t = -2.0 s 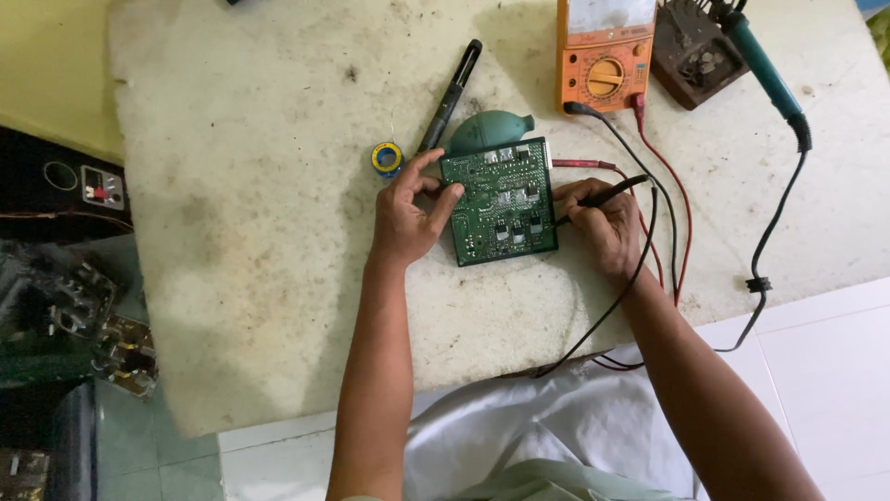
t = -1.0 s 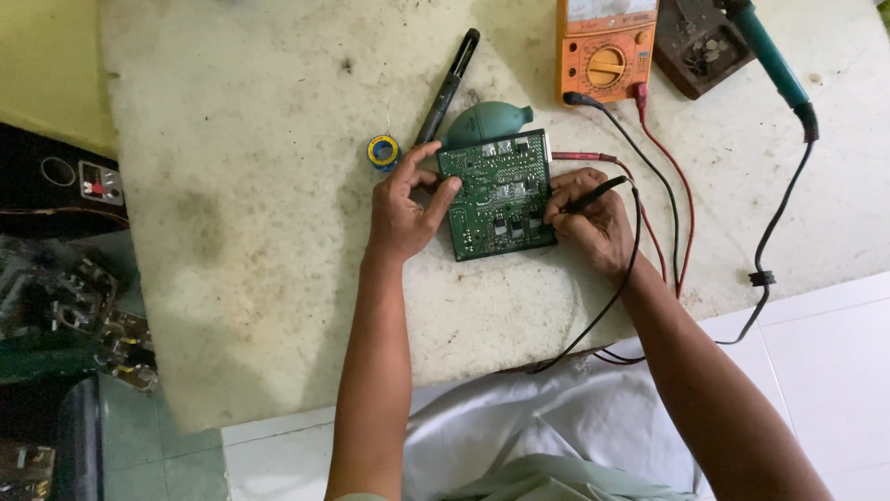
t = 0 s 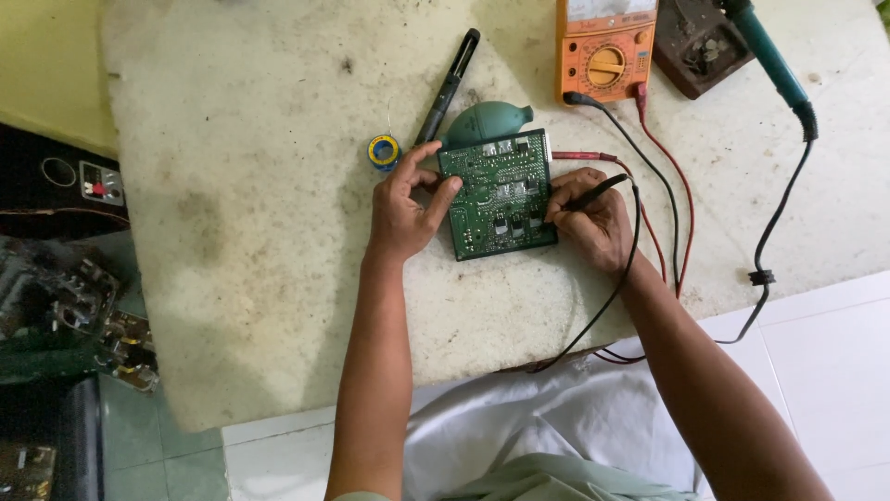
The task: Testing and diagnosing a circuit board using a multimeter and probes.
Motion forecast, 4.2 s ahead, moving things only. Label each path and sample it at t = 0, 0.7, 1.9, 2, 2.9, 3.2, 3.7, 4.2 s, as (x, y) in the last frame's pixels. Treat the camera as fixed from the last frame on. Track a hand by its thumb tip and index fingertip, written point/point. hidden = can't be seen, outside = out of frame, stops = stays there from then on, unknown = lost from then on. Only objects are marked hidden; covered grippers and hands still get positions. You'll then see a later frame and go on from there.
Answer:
right hand: (559, 219)/(552, 216) (561, 216)/(554, 216) (551, 219)/(546, 215) (554, 215)/(550, 211) (545, 218)/(543, 211) (547, 219)/(543, 215) (541, 217)/(535, 208) (543, 222)/(542, 213)

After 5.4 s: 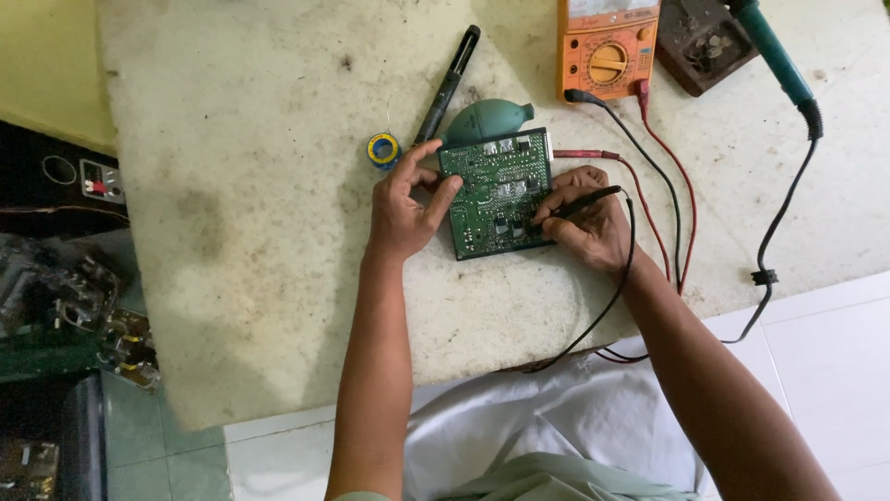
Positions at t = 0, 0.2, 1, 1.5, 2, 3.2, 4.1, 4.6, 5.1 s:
green circuit board: (498, 195) (499, 194) (497, 194) (498, 196) (504, 199) (498, 174) stops
black multimeter probe: (577, 205) (576, 205) (573, 205) (572, 208) (630, 183) (584, 175) stops
left hand: (456, 182)/(439, 142) (457, 182)/(440, 143) (455, 181)/(440, 142) (458, 183)/(441, 143) (460, 185)/(444, 147) (455, 164)/(436, 126) stops
right hand: (544, 220)/(539, 211) (540, 228)/(538, 221) (538, 229)/(535, 212) (526, 235)/(525, 208) (603, 160)/(590, 135) (533, 166)/(555, 139) (541, 161)/(561, 137) (537, 162)/(555, 139) (536, 166)/(554, 146)

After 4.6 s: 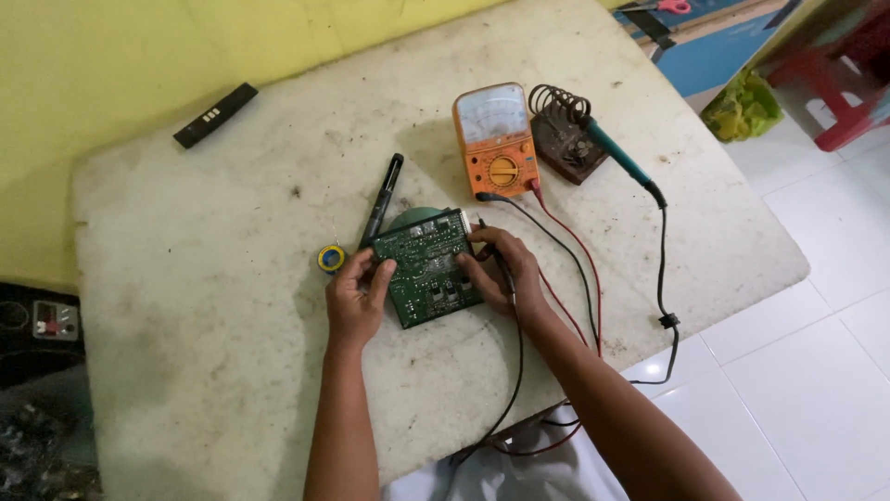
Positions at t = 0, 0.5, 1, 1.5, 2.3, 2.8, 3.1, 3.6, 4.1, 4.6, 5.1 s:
black multimeter probe: (501, 263) (501, 261) (504, 261) (503, 264) (543, 295) (520, 293) (518, 286) (494, 338) (484, 339) stops
right hand: (460, 253)/(470, 233) (461, 256)/(472, 239) (462, 258)/(472, 239) (458, 258)/(471, 240) (518, 275)/(516, 264) (478, 290)/(489, 276) (484, 282)/(490, 265) (473, 336)/(472, 325) (470, 327)/(465, 327) (463, 336)/(463, 329) (464, 334)/(464, 322)

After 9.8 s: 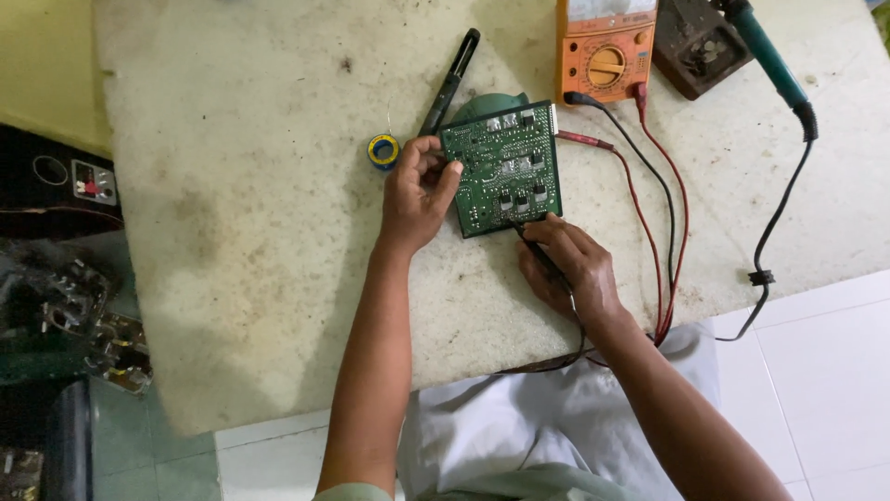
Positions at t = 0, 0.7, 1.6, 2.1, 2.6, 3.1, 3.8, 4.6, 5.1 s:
black multimeter probe: (544, 259) (546, 259) (546, 258) (539, 266) (540, 265) (540, 263) (539, 260) (556, 241) (555, 245)

